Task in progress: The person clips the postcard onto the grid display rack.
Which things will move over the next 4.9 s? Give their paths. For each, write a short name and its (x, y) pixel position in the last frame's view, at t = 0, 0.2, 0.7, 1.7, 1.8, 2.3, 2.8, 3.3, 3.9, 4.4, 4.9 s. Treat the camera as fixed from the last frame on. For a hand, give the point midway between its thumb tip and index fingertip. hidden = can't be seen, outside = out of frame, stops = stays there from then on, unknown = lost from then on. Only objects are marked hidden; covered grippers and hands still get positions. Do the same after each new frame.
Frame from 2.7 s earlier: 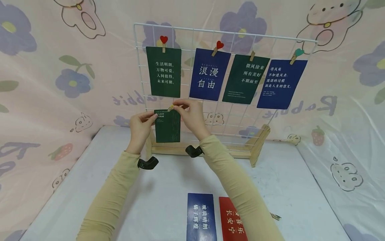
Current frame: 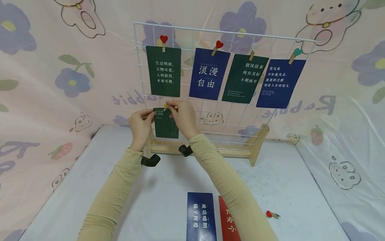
left hand: (155, 110) (155, 110) (154, 110) (153, 112) (154, 113) (165, 129) (181, 156) (185, 172) (186, 183) (189, 187) (191, 194)
right hand: (168, 103) (168, 104) (169, 104) (182, 105) (184, 106) (201, 118) (228, 136) (247, 152) (267, 170) (280, 192) (287, 210)

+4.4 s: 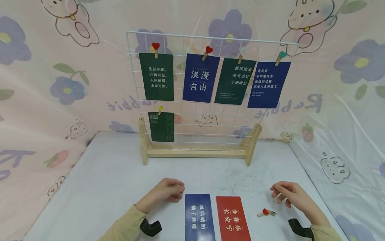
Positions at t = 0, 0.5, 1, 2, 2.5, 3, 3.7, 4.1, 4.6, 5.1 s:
blue postcard with white characters: (199, 218) (199, 218) (199, 218) (200, 218) (199, 216) (197, 212) (197, 209) (196, 204) (194, 195) (193, 187)
dark green heart clothespin: (272, 214) (272, 214) (272, 214) (272, 212) (270, 210) (266, 208) (263, 205) (261, 204) (257, 195) (249, 183)
left hand: (186, 189) (188, 195) (188, 198) (188, 199) (187, 198) (185, 194) (184, 190) (184, 186) (182, 179) (182, 171)
right hand: (275, 189) (282, 207) (278, 212) (275, 210) (272, 209) (271, 206) (268, 205) (267, 206) (263, 196) (254, 184)

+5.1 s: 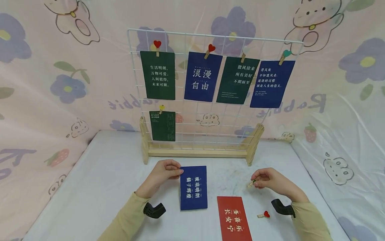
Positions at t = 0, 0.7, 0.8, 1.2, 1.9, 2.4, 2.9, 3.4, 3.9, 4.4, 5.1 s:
blue postcard with white characters: (194, 187) (195, 172) (194, 171) (195, 163) (197, 152) (198, 144) (199, 138) (198, 132) (196, 129) stops
dark green heart clothespin: (251, 183) (236, 165) (235, 163) (229, 157) (221, 141) (217, 132) (211, 124) (208, 118) (204, 114) (201, 114) (200, 113)
left hand: (183, 171) (184, 158) (183, 156) (184, 151) (186, 140) (187, 133) (189, 127) (189, 120) (188, 116) (187, 115) (186, 113)
right hand: (255, 184) (240, 165) (238, 163) (231, 155) (225, 139) (221, 131) (216, 122) (213, 115) (209, 111) (206, 110) (204, 109)

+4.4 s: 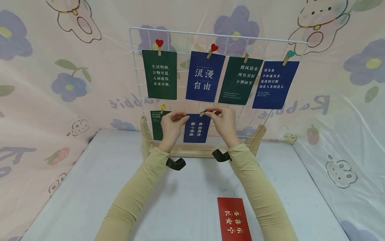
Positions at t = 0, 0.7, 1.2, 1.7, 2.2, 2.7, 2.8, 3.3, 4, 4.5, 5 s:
left hand: (189, 115) (188, 113) (188, 114) (187, 115) (186, 115) (188, 123) (190, 126) (201, 152) (213, 192) (215, 198) (219, 200)
right hand: (207, 110) (205, 110) (205, 109) (208, 110) (215, 114) (227, 125) (229, 129) (242, 159) (259, 186) (264, 200) (266, 207)

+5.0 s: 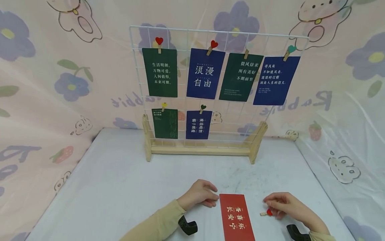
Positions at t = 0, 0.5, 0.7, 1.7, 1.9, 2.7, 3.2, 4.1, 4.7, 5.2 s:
red postcard: (236, 218) (236, 218) (236, 218) (236, 217) (236, 217) (236, 216) (235, 216) (235, 213) (231, 200) (224, 190)
red heart clothespin: (267, 214) (265, 214) (265, 213) (264, 214) (264, 214) (263, 212) (262, 210) (262, 197) (261, 187) (257, 183)
left hand: (220, 197) (224, 198) (224, 199) (225, 201) (225, 201) (224, 200) (223, 199) (224, 197) (219, 185) (214, 175)
right hand: (268, 204) (269, 209) (269, 210) (269, 212) (268, 212) (270, 213) (269, 212) (267, 196) (265, 186) (263, 180)

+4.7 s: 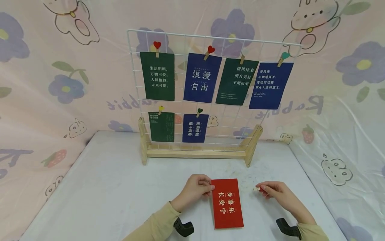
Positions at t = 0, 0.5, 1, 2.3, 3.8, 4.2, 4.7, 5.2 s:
red postcard: (227, 203) (221, 193) (218, 182) (220, 160) (222, 136) (222, 132) stops
red heart clothespin: (257, 189) (253, 185) (249, 177) (244, 159) (233, 123) (233, 117) (233, 116) (230, 115)
left hand: (216, 188) (210, 178) (207, 170) (210, 149) (215, 124) (216, 121) stops
right hand: (261, 188) (258, 182) (254, 176) (249, 159) (239, 119) (239, 114) (238, 113) (235, 112)

